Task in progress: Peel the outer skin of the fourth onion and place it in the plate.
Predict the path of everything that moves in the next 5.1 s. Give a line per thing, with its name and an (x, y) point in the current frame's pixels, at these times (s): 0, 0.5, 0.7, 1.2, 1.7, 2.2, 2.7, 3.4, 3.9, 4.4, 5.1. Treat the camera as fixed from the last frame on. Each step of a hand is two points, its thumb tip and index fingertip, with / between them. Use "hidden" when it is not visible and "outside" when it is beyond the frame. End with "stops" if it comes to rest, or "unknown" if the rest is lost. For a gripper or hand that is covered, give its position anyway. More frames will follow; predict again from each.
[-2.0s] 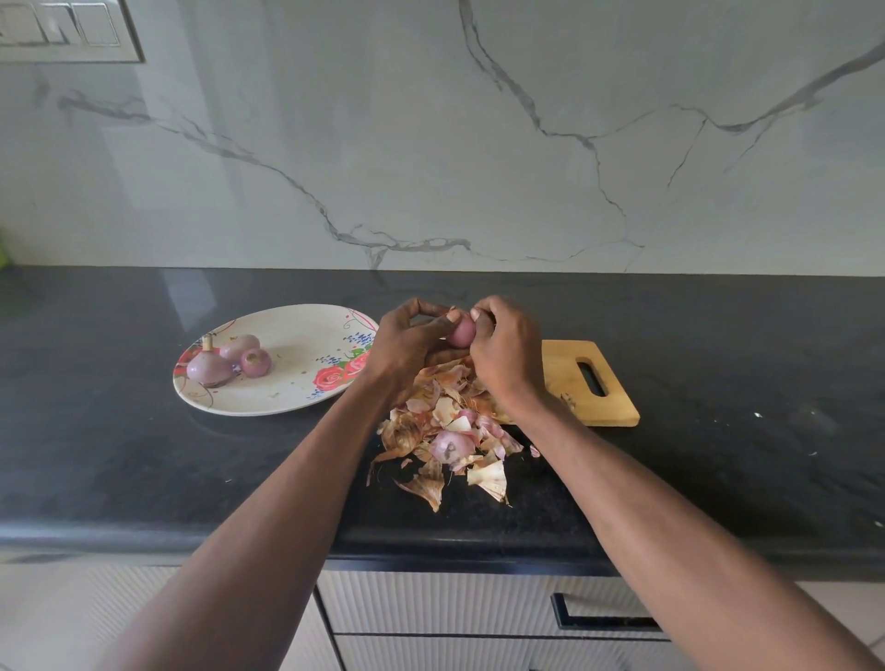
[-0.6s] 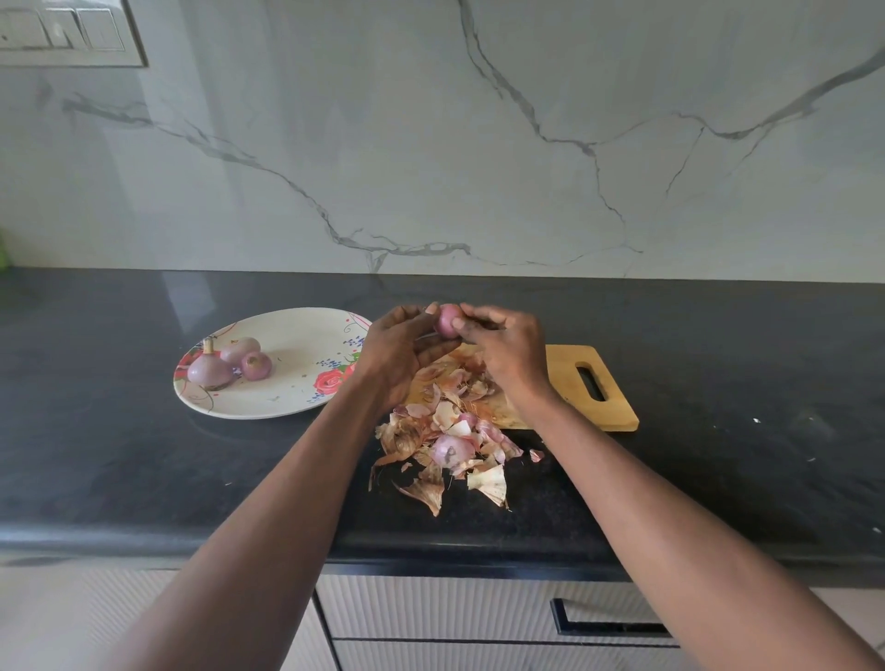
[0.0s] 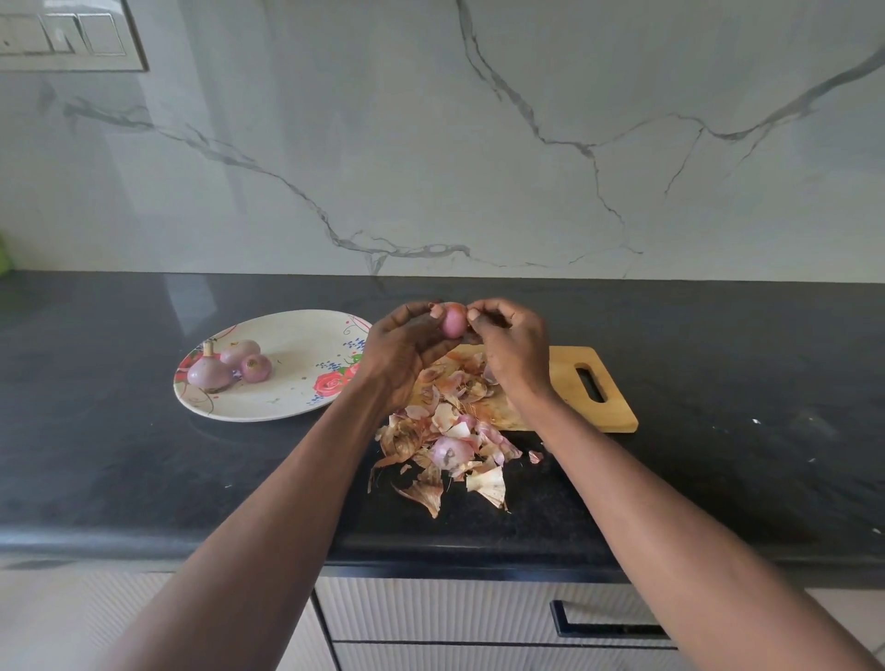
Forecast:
small red onion: (454, 321) (460, 329) (460, 330) (459, 333) (446, 316) (460, 309) (451, 320) (447, 323) (451, 328) (434, 316) (440, 325)
left hand: (440, 318)/(444, 312) (450, 321)/(448, 310) (450, 322)/(449, 310) (451, 324)/(452, 311) (431, 302)/(435, 316) (446, 310)/(463, 310) (437, 314)/(452, 309) (434, 318)/(446, 312) (441, 324)/(451, 317) (416, 312)/(434, 308) (430, 316)/(446, 314)
right hand: (471, 314)/(467, 310) (471, 317)/(467, 321) (473, 312)/(468, 321) (464, 330)/(469, 323) (439, 320)/(452, 303) (476, 293)/(454, 321) (447, 331)/(455, 309) (452, 330)/(461, 322) (465, 322)/(462, 323) (456, 329)/(457, 316) (453, 339)/(448, 322)

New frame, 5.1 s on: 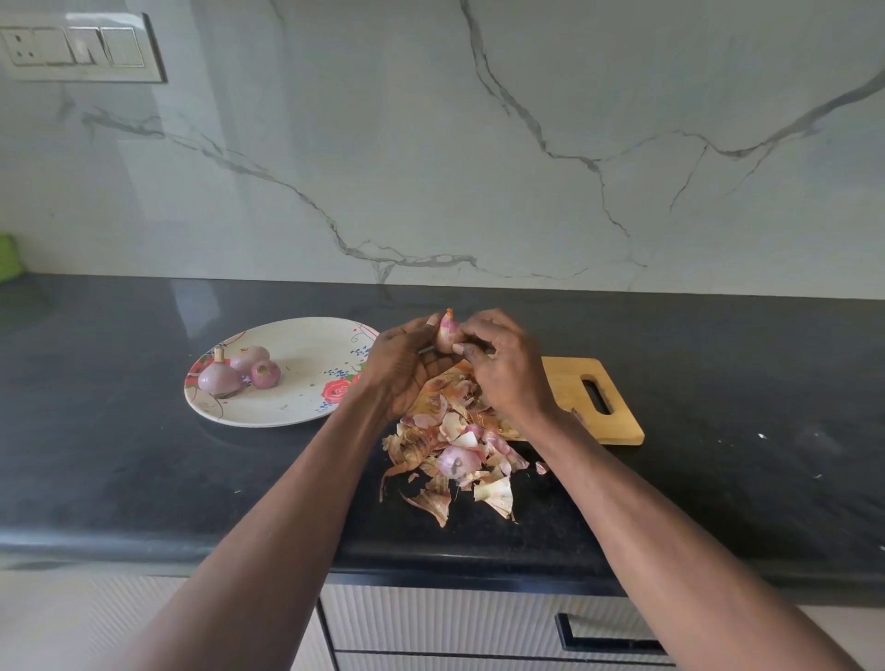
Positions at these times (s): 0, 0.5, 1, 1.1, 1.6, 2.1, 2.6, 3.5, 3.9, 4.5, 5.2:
small red onion: (448, 335) (448, 334) (448, 333) (442, 328) (449, 336) (449, 336) (457, 331) (461, 323) (465, 328) (460, 327) (456, 329)
left hand: (438, 325)/(454, 324) (438, 321)/(453, 326) (441, 327)/(452, 334) (434, 319)/(446, 332) (441, 329)/(452, 330) (444, 331)/(454, 334) (443, 328)/(455, 318) (453, 325)/(450, 318) (458, 332)/(455, 323) (460, 333)/(462, 316) (450, 326)/(454, 317)
right hand: (460, 349)/(456, 332) (461, 345)/(456, 329) (467, 343)/(466, 341) (466, 347)/(465, 346) (458, 338)/(461, 317) (467, 342)/(466, 345) (463, 323)/(461, 339) (469, 322)/(468, 344) (473, 328)/(482, 353) (473, 329)/(474, 340) (479, 329)/(474, 325)

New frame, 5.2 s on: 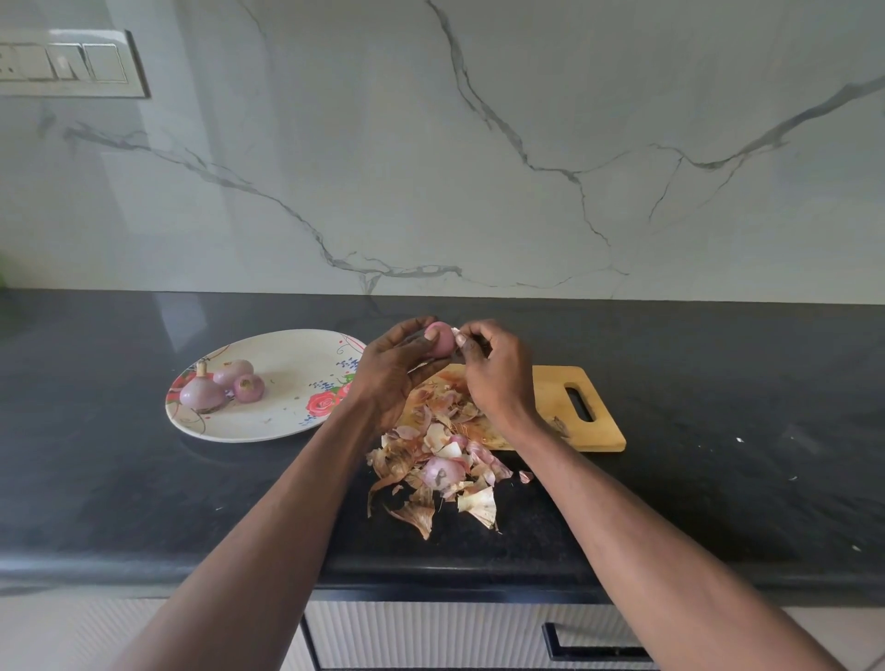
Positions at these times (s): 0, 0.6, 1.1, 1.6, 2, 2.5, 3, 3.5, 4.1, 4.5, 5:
left hand: (434, 337)/(438, 328) (428, 338)/(434, 330) (423, 338)/(433, 338) (433, 346)/(435, 341) (420, 334)/(427, 347) (425, 335)/(431, 349) (420, 331)/(428, 346) (428, 337)/(433, 340) (424, 338)/(432, 340) (423, 338)/(424, 343) (426, 343)/(429, 348)
right hand: (462, 339)/(457, 335) (470, 329)/(465, 334) (451, 337)/(455, 332) (443, 351)/(444, 358) (453, 347)/(449, 342) (433, 355)/(444, 353) (438, 354)/(449, 339) (444, 345)/(448, 349) (468, 346)/(461, 336) (439, 349)/(446, 342) (444, 351)/(446, 350)

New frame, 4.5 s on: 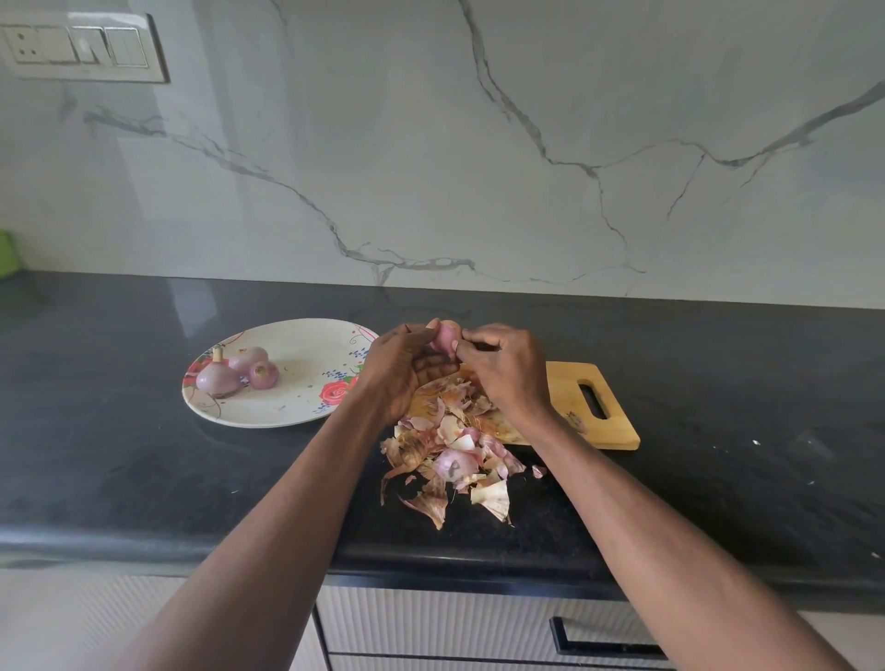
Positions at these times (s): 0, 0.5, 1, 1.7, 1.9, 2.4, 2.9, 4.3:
right hand: (453, 342)/(461, 335) (458, 343)/(460, 342) (455, 342)/(460, 340) (460, 344)/(462, 347) (470, 338)/(464, 338) (465, 341)/(462, 341) (462, 336)/(468, 331) (484, 330)/(482, 327)

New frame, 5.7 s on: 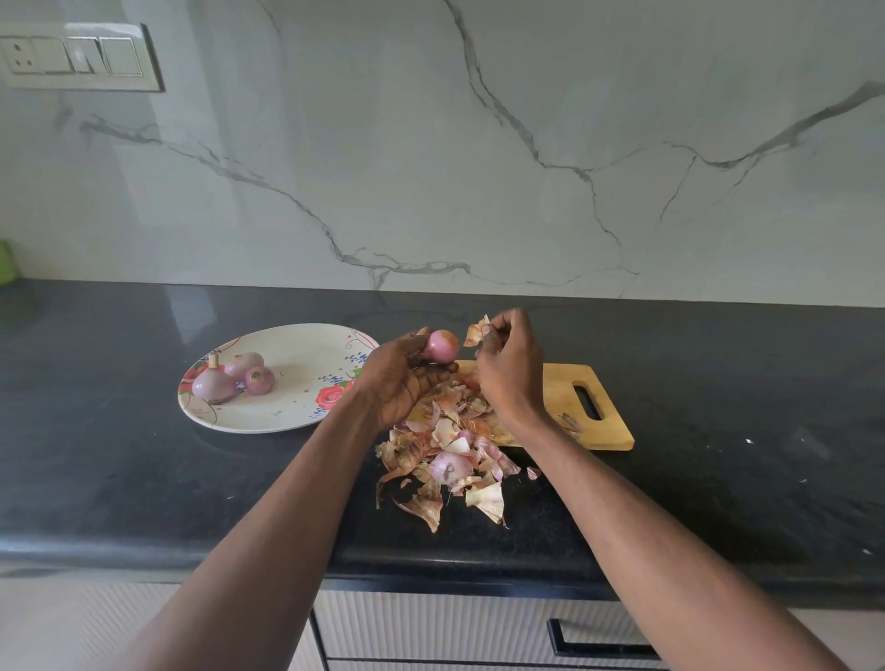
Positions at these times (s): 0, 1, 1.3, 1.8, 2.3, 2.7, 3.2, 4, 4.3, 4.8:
right hand: (490, 330)/(491, 326) (461, 345)/(455, 348) (472, 346)/(467, 347) (448, 343)/(453, 341) (448, 350)/(454, 344) (459, 353)/(459, 345) (449, 355)/(454, 351) (465, 342)/(462, 352) (466, 340)/(463, 343) (476, 334)/(471, 333)

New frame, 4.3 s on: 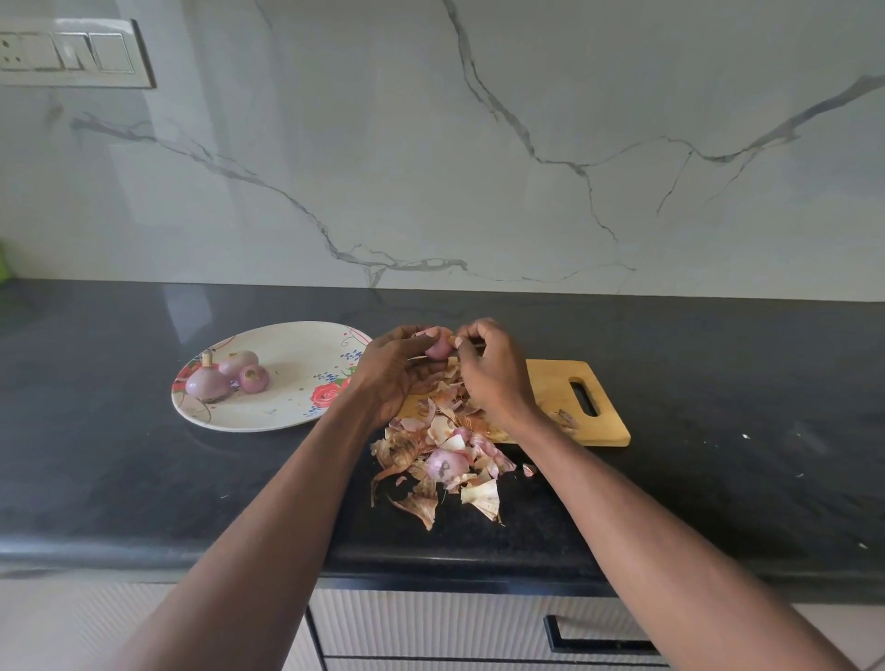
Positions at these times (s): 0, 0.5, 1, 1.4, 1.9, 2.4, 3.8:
small red onion: (438, 343) (432, 341) (427, 350) (425, 352) (422, 351) (427, 348) (428, 347)
left hand: (436, 341)/(440, 338) (424, 339)/(428, 332) (425, 334)/(428, 343) (428, 332)/(426, 344) (422, 332)/(421, 346) (429, 335)/(427, 337) (425, 342)/(428, 341)
right hand: (461, 338)/(458, 341) (471, 331)/(466, 330) (436, 364)/(434, 344) (439, 365)/(431, 338) (436, 358)/(432, 337) (457, 350)/(449, 338) (448, 350)/(451, 347)

